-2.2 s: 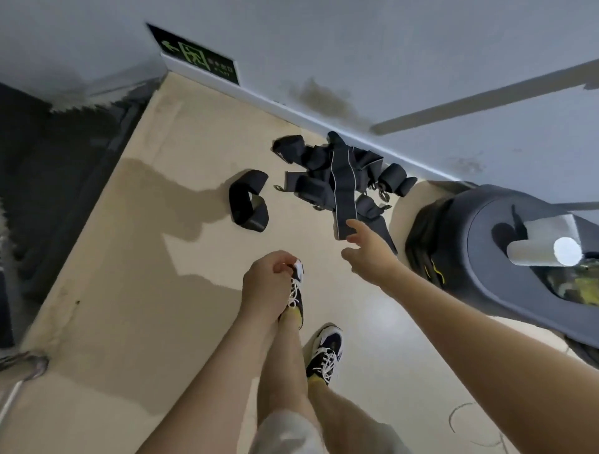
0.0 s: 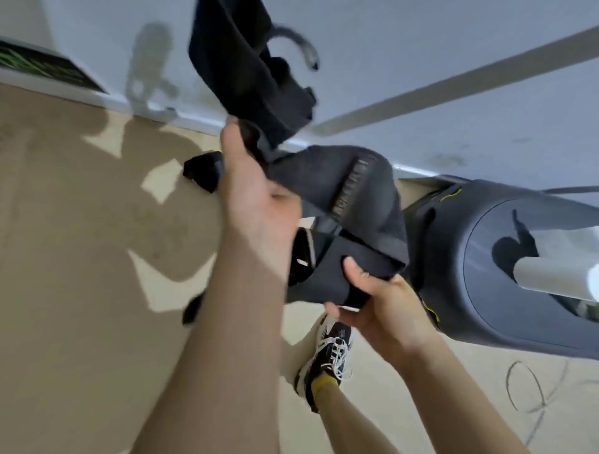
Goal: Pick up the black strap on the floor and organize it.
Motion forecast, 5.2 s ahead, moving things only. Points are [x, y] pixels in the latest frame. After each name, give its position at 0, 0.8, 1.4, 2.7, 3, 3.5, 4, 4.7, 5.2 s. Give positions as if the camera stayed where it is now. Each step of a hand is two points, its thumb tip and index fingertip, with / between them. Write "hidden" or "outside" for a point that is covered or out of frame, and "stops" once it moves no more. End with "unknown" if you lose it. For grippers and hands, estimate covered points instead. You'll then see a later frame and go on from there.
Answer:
bunch of black straps: [323, 197] [336, 231] [359, 245] [370, 238] [393, 213] [373, 242] [372, 253] [366, 247] [454, 275]
black brace with yellow lettering: hidden [284, 178] [284, 178] [385, 205] [408, 176] [392, 221] [404, 241] [403, 246] [459, 274]
left hand: [251, 125]/[251, 122] [326, 218]/[311, 249] [300, 230]/[292, 203] [327, 262]/[342, 258] [324, 230]/[319, 201] [333, 215]/[339, 207] [353, 193]/[343, 206] [359, 214]/[357, 215] [335, 271]/[333, 274]
right hand: [334, 264]/[330, 254] [368, 258]/[362, 255] [359, 228]/[367, 224] [370, 237]/[372, 225] [393, 219]/[405, 200] [373, 253]/[386, 237] [388, 271]/[381, 270] [380, 269]/[373, 261] unknown

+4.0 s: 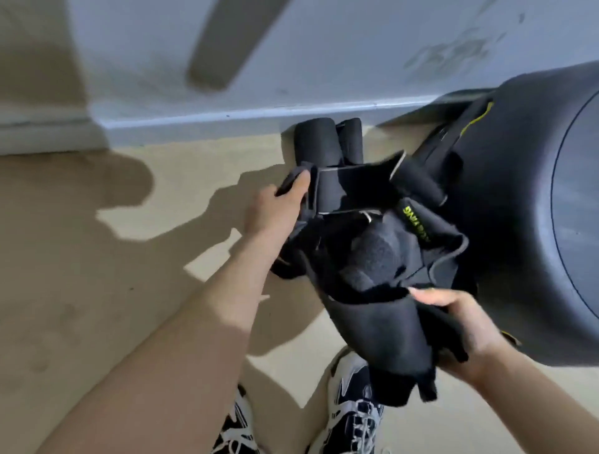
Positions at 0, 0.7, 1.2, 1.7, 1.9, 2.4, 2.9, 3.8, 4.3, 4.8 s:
bunch of black straps: [370, 267] [350, 263] [490, 305] outside outside outside outside hidden hidden hidden
black brace with yellow lettering: [421, 229] [421, 239] [587, 300] hidden hidden hidden hidden hidden hidden hidden
left hand: [307, 170]/[299, 197] [324, 205]/[322, 207] unknown
right hand: [408, 299]/[394, 303] [392, 302]/[373, 294] unknown

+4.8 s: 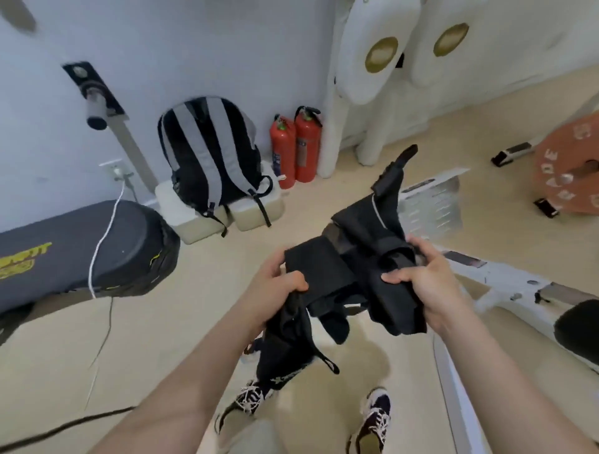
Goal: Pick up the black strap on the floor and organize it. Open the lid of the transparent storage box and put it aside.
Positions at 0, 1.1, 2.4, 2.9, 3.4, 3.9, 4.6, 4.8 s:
bunch of black straps: [342, 276] [345, 320] [337, 357] stops
clear storage box with blue latches: [264, 341] [264, 341] [264, 341] [267, 337] [308, 316] [253, 350] [239, 365] [239, 363]
black wrap with grey trim: hidden [274, 342] [274, 342] [274, 342] [316, 312] [295, 335] stops
left hand: [307, 287]/[315, 262] [329, 321]/[327, 317] [268, 399]/[280, 391] [239, 371]/[243, 349] [271, 347]/[271, 334] [197, 451]/[195, 450] [244, 387]/[243, 373] [258, 386]/[249, 381]
right hand: [383, 282]/[392, 238] [371, 310]/[366, 309] [326, 389]/[312, 370] [293, 362]/[285, 353] [310, 348]/[309, 348] [271, 364]/[269, 367] [279, 376]/[270, 354] [310, 376]/[308, 338]

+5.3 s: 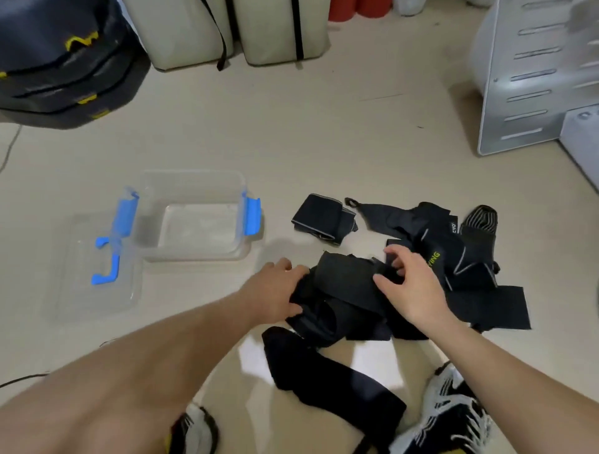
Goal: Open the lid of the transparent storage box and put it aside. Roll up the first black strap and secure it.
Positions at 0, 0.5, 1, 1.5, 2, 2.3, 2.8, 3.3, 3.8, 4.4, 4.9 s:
bunch of black straps: [393, 286] [375, 270] [354, 310] stops
black wrap with grey trim: [475, 251] [475, 251] [475, 251] [475, 251] [475, 251] [475, 251] [406, 214] [313, 138] [258, 226] [336, 220] [310, 275]
black brace with yellow lettering: [435, 257] [392, 258] [387, 250] [382, 242] [382, 242] [406, 280] [385, 292] [476, 297] [598, 327] [457, 265] [436, 268]
left hand: [298, 306]/[307, 270] [284, 268]/[288, 243] [247, 200]/[282, 201] [302, 355]/[331, 372] [392, 274]/[393, 261] [388, 303]/[406, 301] [415, 241]/[410, 261] [375, 159]/[380, 135] [246, 210]/[246, 194] [379, 324]/[438, 177] [301, 378]/[347, 261]
right hand: [376, 275]/[383, 250] [384, 291]/[391, 270] [404, 251]/[395, 222] [413, 370]/[417, 299] [403, 311]/[401, 279] [417, 260]/[397, 268] [402, 315]/[397, 304] [593, 431]/[594, 426] outside [598, 350]/[578, 321] [502, 312]/[533, 272]

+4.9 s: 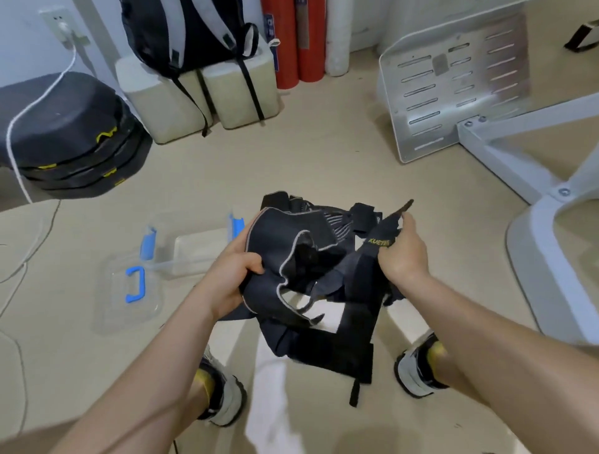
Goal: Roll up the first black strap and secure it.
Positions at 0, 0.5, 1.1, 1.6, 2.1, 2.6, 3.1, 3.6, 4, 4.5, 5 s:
black wrap with grey trim: [281, 257] [309, 275] [319, 279] [312, 272] [285, 234] [357, 213] [291, 178] [323, 158] [256, 132] [269, 164] [200, 159]
black wrap with grey trim: [284, 201] [284, 201] [283, 203] [290, 208] [235, 132] [333, 203] [223, 165] [95, 158] [172, 211] [159, 148] [91, 225]
black brace with yellow lettering: [379, 245] [387, 276] [387, 276] [387, 276] [387, 276] hidden hidden hidden hidden hidden hidden
left hand: [260, 275]/[277, 218] [292, 298]/[315, 279] [275, 225]/[290, 206] [279, 181]/[279, 186] [200, 75]/[192, 87] [163, 220]/[166, 200] [199, 114]/[193, 60] [5, 93]/[7, 58] [230, 173]/[214, 107] [141, 67]/[168, 98] [50, 85]/[54, 96]
right hand: [383, 242]/[398, 218] [315, 228]/[314, 217] [321, 238]/[324, 208] [303, 222]/[301, 211] [241, 180]/[275, 188] [285, 125]/[316, 145] [235, 91]/[251, 106] [272, 87]/[255, 65] [182, 19]/outside outside/[169, 30] [198, 210]/[161, 188]

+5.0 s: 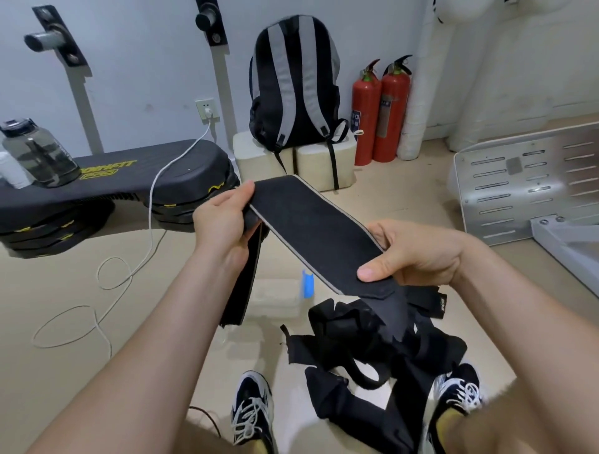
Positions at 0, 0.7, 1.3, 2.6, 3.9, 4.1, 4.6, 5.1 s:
black wrap with grey trim: [318, 234] [373, 231] [322, 252] [323, 267] [314, 268] [322, 286] [312, 277] [299, 280]
black wrap with grey trim: [243, 271] [287, 278] [229, 277] [284, 202] [359, 196] [348, 195] [334, 181] [333, 184]
left hand: [255, 185]/[256, 191] [269, 287]/[305, 241] [266, 192]/[261, 220] [271, 181]/[294, 185] [336, 223]/[334, 232] [325, 200]/[332, 211] [323, 217]/[327, 230] [310, 196]/[320, 211]
right hand: [363, 290]/[327, 266] [348, 203]/[347, 214] [328, 220]/[317, 213] [316, 216]/[311, 218] [371, 152]/[354, 150] [344, 171]/[326, 203] [331, 191]/[319, 200] [332, 192]/[314, 193]

